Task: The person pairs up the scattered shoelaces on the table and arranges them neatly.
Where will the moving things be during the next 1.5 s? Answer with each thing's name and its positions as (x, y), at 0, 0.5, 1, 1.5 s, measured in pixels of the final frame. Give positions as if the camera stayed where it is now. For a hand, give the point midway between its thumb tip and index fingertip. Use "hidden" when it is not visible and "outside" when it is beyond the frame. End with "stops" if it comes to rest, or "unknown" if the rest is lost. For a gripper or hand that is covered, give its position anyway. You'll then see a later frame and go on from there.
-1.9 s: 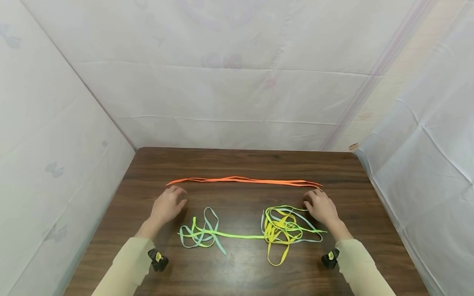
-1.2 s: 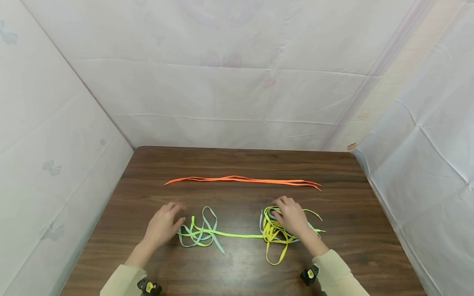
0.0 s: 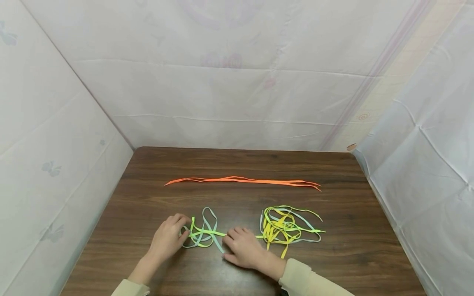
light blue shoelace: (203, 231) (203, 231) (203, 232) (218, 230)
left hand: (183, 229) (185, 230) (190, 228) (209, 227)
right hand: (217, 250) (217, 248) (222, 237) (225, 225)

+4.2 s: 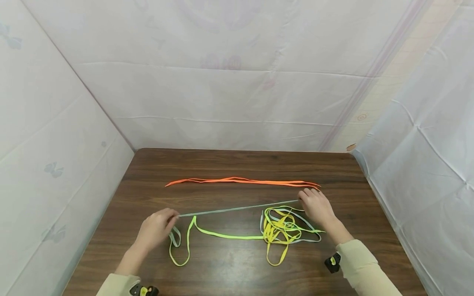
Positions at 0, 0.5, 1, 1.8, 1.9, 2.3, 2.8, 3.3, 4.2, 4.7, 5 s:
light blue shoelace: (218, 210) (240, 205) (241, 203) (241, 197) (240, 196) (241, 192) stops
left hand: (171, 219) (161, 214) (152, 208) (152, 196) (152, 195) (154, 191) (158, 190) (159, 192) (160, 189) (182, 191) (200, 198)
right hand: (295, 200) (309, 199) (319, 200) (318, 196) (318, 195) (317, 193) (316, 194) (316, 194) (316, 196) (317, 197) (313, 198)

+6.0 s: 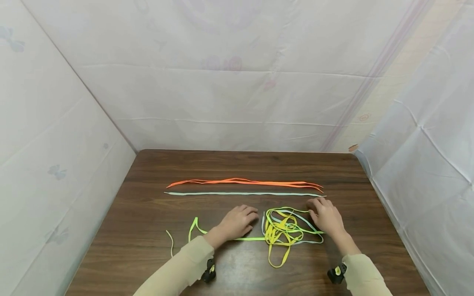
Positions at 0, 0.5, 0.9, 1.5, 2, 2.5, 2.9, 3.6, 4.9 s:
light blue shoelace: (288, 222) (288, 222) (278, 221) (274, 221) (260, 228) (248, 225) (246, 225) (251, 221) (245, 216)
tangle of yellow and green shoelaces: (281, 231) (281, 231) (281, 231) (275, 230) (269, 229) (269, 223) stops
left hand: (250, 222) (258, 227) (257, 226) (243, 218) (228, 212) (215, 210) (210, 209) (199, 209) (167, 210)
right hand: (304, 208) (298, 210) (289, 212) (274, 217) (255, 223) (243, 227) (241, 228) (247, 222) (279, 221)

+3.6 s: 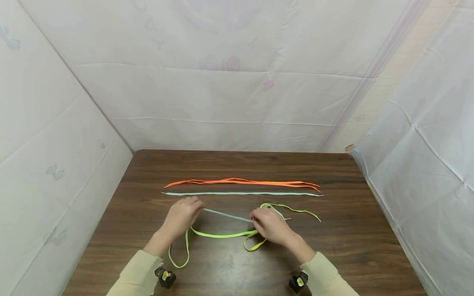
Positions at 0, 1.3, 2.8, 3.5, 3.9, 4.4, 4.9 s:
light blue shoelace: (249, 220) (243, 215) (240, 211) (240, 210) (241, 207) (242, 199) (243, 195)
left hand: (197, 209) (164, 210) (149, 211) (147, 211) (148, 207) (152, 200) (154, 195)
right hand: (245, 221) (277, 220) (315, 213) (320, 210) (322, 206) (320, 199) (318, 195)

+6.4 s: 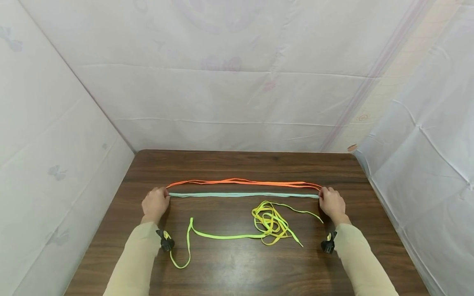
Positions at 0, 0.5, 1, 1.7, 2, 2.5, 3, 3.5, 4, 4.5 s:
left hand: (160, 198) (160, 198) (165, 206) (164, 228) (162, 238) (159, 244) (156, 242) (145, 230) (129, 221) (124, 221)
right hand: (316, 198) (318, 201) (310, 204) (287, 208) (278, 212) (265, 218) (252, 225) (245, 234) (250, 235) (256, 224)

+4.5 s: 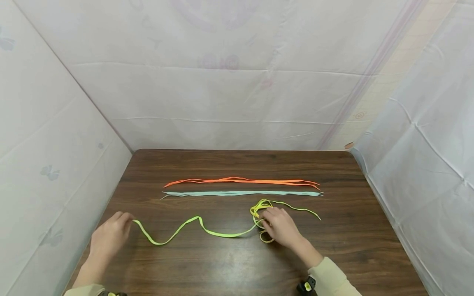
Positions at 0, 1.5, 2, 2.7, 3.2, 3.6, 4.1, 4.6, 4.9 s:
neon green shoelace: (215, 234) (221, 215) (232, 211) (240, 200) (242, 200) (243, 202) stops
left hand: (123, 221) (120, 221) (137, 217) (150, 203) (156, 201) (156, 207) stops
right hand: (255, 223) (304, 212) (313, 209) (318, 199) (315, 200) (316, 205) stops

